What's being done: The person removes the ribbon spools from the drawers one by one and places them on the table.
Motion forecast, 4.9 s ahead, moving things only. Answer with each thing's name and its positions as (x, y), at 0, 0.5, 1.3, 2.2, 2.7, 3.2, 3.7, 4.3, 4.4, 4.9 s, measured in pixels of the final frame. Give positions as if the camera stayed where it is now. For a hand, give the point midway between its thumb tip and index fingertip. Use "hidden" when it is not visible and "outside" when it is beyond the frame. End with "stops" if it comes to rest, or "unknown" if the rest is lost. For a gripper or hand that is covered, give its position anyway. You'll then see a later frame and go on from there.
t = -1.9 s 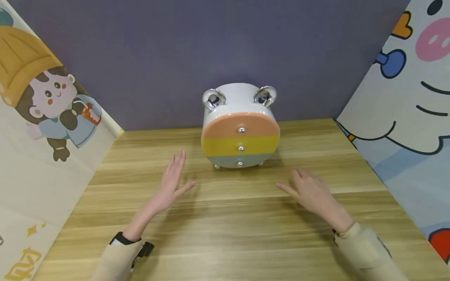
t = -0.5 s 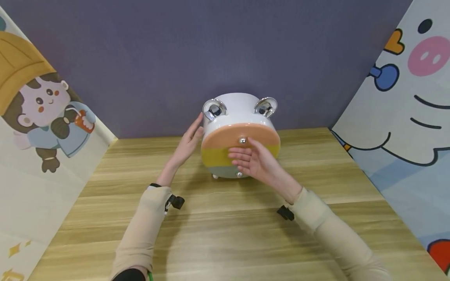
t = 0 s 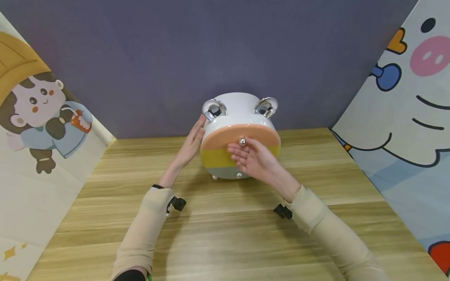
peach drawer with silver knob: (241, 137) (242, 138) (243, 144) (245, 150) (244, 153) (244, 156) (244, 158) stops
right hand: (240, 140) (243, 141) (244, 149) (246, 161) (246, 166) (247, 171) (248, 175) (247, 181) (248, 182) (243, 187)

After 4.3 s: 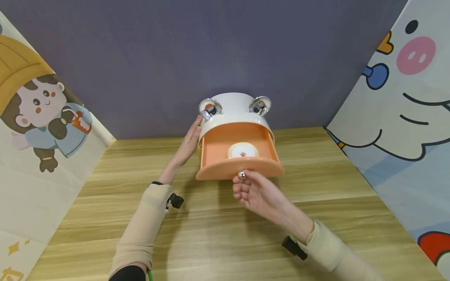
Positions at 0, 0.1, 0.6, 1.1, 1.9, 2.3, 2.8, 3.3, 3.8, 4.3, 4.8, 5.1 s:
cream ribbon spool: (243, 152) (243, 152) (243, 152) (243, 152) (243, 152) (242, 153) (242, 152) (243, 146) (250, 142) (266, 139) (292, 143) (303, 152)
right hand: (241, 175) (242, 176) (237, 181) (249, 175) (243, 146) (242, 153) (242, 153) (243, 148) (251, 143) (267, 140) (295, 146) (305, 155)

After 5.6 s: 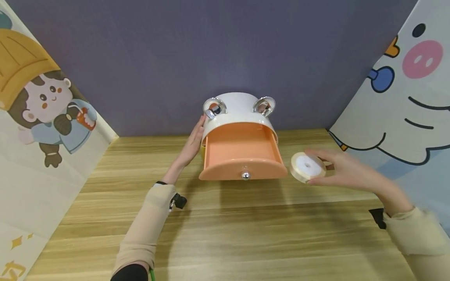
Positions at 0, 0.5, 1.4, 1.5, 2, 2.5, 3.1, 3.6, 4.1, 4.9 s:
cream ribbon spool: (308, 167) (290, 183) (252, 202) (247, 204) (223, 215) (214, 217) stops
right hand: (310, 168) (291, 184) (252, 203) (247, 206) (222, 218) (214, 220) (213, 220) (216, 212) (232, 192) (240, 178)

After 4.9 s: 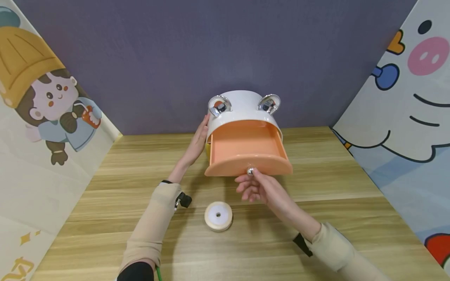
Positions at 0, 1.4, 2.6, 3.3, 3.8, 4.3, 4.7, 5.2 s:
peach drawer with silver knob: (247, 151) (246, 142) (245, 134) stops
right hand: (246, 175) (243, 152) (241, 139) (245, 146) (245, 159) stops

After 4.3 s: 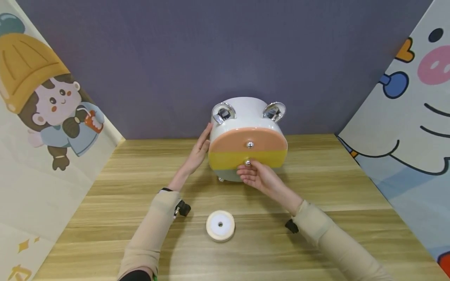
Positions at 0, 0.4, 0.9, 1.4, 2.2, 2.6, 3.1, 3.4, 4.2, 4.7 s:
yellow drawer with silver knob: (248, 160) (248, 160) (247, 163) (249, 166) (251, 173) (252, 176) (253, 178) (252, 180) stops
right hand: (246, 163) (248, 163) (248, 167) (249, 173) (252, 185) (252, 191) (252, 196) (251, 200) (255, 207) (247, 226)

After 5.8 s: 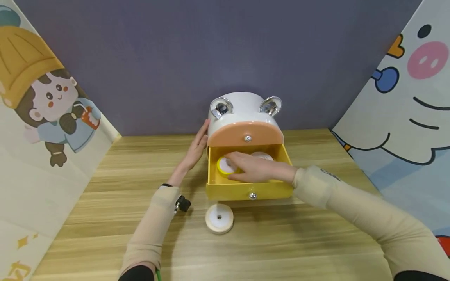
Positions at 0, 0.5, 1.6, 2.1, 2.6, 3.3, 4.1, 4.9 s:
yellow ribbon spool: (229, 165) (229, 165) (226, 162) (236, 186) (247, 223) (251, 230) (255, 213) (255, 212)
right hand: (227, 167) (230, 166) (228, 162) (239, 188) (247, 227) (252, 233) (257, 214) (256, 213)

